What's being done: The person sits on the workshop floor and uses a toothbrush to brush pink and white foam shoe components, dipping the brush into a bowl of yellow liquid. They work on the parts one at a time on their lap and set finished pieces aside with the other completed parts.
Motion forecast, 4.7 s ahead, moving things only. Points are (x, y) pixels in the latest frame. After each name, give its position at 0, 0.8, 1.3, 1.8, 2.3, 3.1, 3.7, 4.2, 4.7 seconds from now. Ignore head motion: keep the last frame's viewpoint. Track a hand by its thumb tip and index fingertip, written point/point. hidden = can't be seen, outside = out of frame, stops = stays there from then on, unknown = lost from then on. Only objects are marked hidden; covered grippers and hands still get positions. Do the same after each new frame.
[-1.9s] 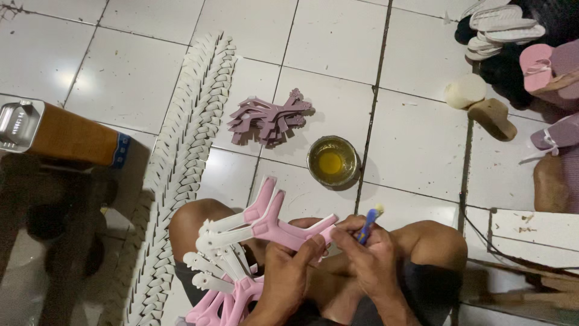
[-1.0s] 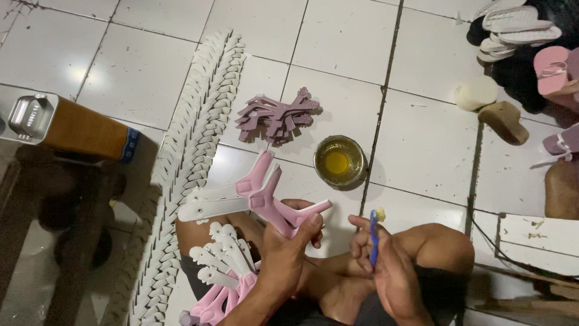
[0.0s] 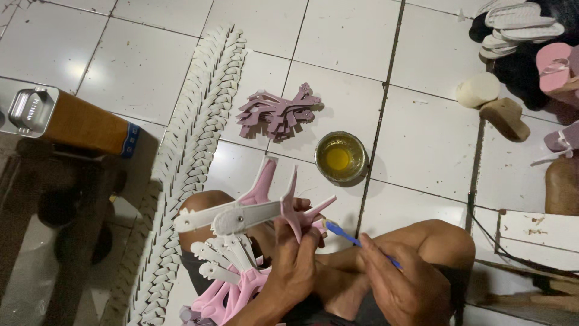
blue and yellow toothbrush: (355, 241) (403, 221) (385, 232) (396, 232) (379, 235) (381, 272) (388, 229) (390, 226) (375, 218)
pair of pink and white foam sandal straps: (279, 208) (302, 217) (310, 220) (307, 220) (288, 213) (300, 214) (300, 230) (319, 222) (288, 208)
left hand: (313, 230)/(305, 205) (339, 251)/(347, 245) (339, 250)/(348, 255) (338, 250)/(346, 255) (321, 233)/(333, 227) (330, 220)/(347, 218) (339, 222)/(347, 219) (336, 230)/(330, 207) (292, 204)/(300, 206)
right hand: (367, 262)/(363, 237) (393, 244)/(380, 233) (355, 247)/(370, 250) (370, 243)/(367, 244) (386, 248)/(374, 229) (363, 266)/(369, 251) (366, 234)/(360, 235) (369, 226)/(363, 233) (371, 220)/(353, 216)

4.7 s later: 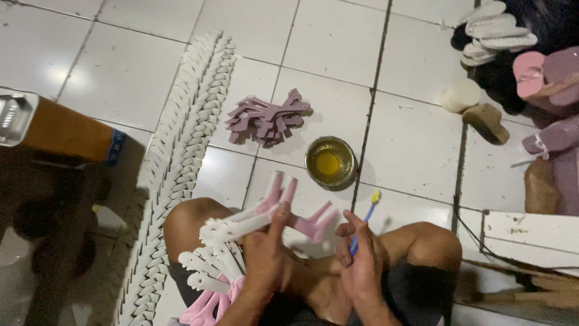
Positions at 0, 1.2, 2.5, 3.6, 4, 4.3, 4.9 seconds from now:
blue and yellow toothbrush: (365, 222) (388, 219) (387, 242) (432, 234) (427, 214) (406, 245) (386, 256)
pair of pink and white foam sandal straps: (279, 214) (314, 227) (311, 253) (311, 256) (301, 256) (311, 249) (303, 233)
left hand: (283, 209)/(291, 211) (328, 229)/(335, 204) (322, 241)/(328, 209) (326, 242)/(334, 213) (315, 243)/(321, 212) (320, 233)/(325, 200) (309, 223)/(301, 191)
right hand: (362, 224)/(343, 220) (399, 236)/(397, 214) (391, 251)/(387, 232) (434, 254)/(434, 230) (430, 235)/(430, 219) (418, 258)/(393, 235) (353, 258)/(357, 264)

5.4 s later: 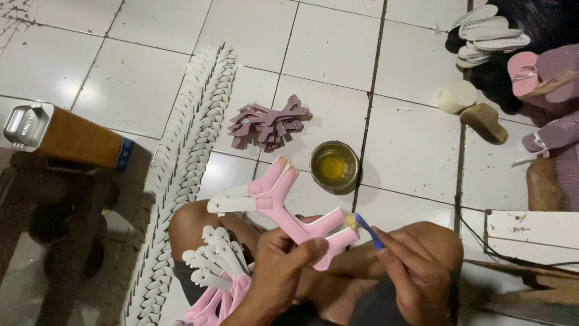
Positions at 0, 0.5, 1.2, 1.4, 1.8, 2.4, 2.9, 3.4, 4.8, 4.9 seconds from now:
blue and yellow toothbrush: (372, 235) (370, 222) (373, 224) (435, 212) (367, 239) (442, 210) (488, 223) (549, 130) (490, 222) (484, 223)
pair of pink and white foam sandal straps: (280, 212) (287, 215) (279, 215) (269, 213) (271, 215) (275, 208) (361, 181) (336, 176) (479, 160) (479, 160)
left hand: (320, 244)/(324, 226) (328, 246)/(334, 229) (308, 237)/(324, 214) (309, 237)/(317, 212) (317, 236)/(319, 219) (314, 228)/(322, 211) (414, 203)/(407, 198) (409, 183)/(398, 180) (525, 168)/(510, 150) (520, 171)/(509, 151)
right hand: (387, 253)/(380, 232) (384, 239)/(379, 218) (385, 235)/(379, 214) (425, 235)/(418, 219) (379, 253)/(372, 235) (453, 230)/(442, 217) (484, 233)/(489, 224) (552, 118)/(539, 118) (488, 208)/(484, 198) (480, 210)/(477, 200)

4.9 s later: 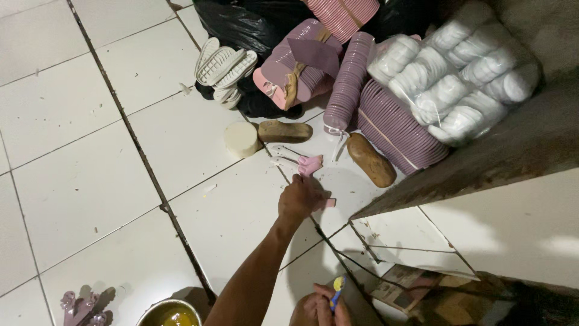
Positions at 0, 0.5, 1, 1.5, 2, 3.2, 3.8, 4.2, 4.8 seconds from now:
blue and yellow toothbrush: (336, 295) (329, 295) (326, 297) (323, 296) (323, 296) (286, 310) outside outside outside
pair of pink and white foam sandal straps: (310, 177) (314, 182) (316, 175) (318, 173) (318, 174) (312, 197) stops
left hand: (329, 193)/(308, 178) (313, 185)/(306, 186) (312, 173)/(308, 177) (319, 172)/(318, 177) (319, 168)/(312, 175) outside outside outside outside
right hand: (322, 282)/(314, 270) (316, 285)/(310, 274) (311, 283)/(306, 274) (306, 275)/(304, 268) (303, 277)/(300, 271) outside/(284, 306) outside outside outside

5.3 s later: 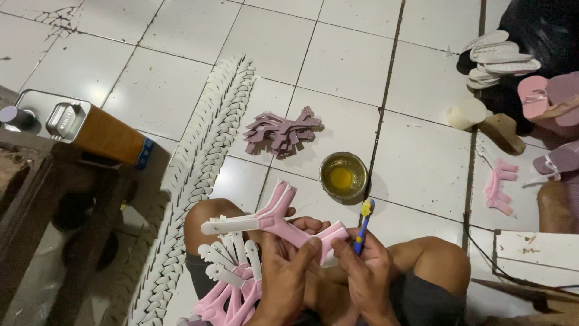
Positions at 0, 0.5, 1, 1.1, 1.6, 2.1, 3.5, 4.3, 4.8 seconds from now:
blue and yellow toothbrush: (362, 230) (362, 233) (358, 238) (359, 233) (358, 240) (363, 241) (405, 258) (379, 253) (366, 259)
pair of pink and white foam sandal straps: (282, 225) (284, 227) (273, 237) (272, 237) (271, 241) (263, 232) (283, 233) (282, 235) (292, 239)
left hand: (315, 241)/(294, 212) (311, 244)/(300, 207) (317, 262)/(315, 252) (314, 263)/(314, 254) (316, 261)/(313, 247) (308, 251)/(305, 235) (328, 255)/(333, 245) (329, 252)/(337, 241) (333, 260)/(340, 252)
right hand: (338, 242)/(339, 240) (339, 246)/(339, 238) (339, 251)/(333, 247) (349, 246)/(335, 245) (330, 254)/(335, 255) (362, 260)/(353, 237) (417, 276)/(409, 256) (387, 269)/(381, 250) (380, 274)/(367, 267)

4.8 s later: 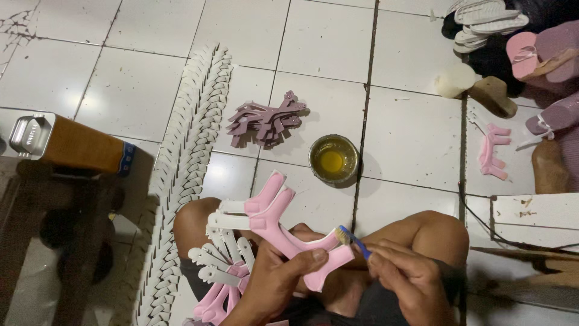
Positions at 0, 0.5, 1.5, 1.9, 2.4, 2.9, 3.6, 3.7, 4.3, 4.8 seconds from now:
blue and yellow toothbrush: (359, 245) (380, 254) (365, 219) (338, 162) (400, 160) (362, 202) (352, 196) (373, 188) (355, 212) (353, 217)
pair of pink and white foam sandal straps: (278, 235) (284, 228) (274, 216) (233, 213) (243, 207) (300, 223) (302, 236) (298, 237) (293, 237) (292, 233)
left hand: (322, 253)/(329, 244) (332, 241)/(337, 233) (262, 211)/(267, 210) (222, 204)/(219, 180) (235, 194)/(233, 176) (308, 217)/(317, 191) (311, 231)/(323, 206) (306, 228)/(320, 203) (297, 222)/(305, 192) (297, 216)/(306, 187)
right hand: (374, 260)/(361, 254) (354, 262)/(351, 254) (356, 225)/(344, 216) (343, 167)/(339, 161) (409, 165)/(411, 169) (375, 217)/(371, 195) (370, 205)/(367, 184) (384, 204)/(382, 187) (366, 225)/(362, 206) (370, 227)/(363, 208)

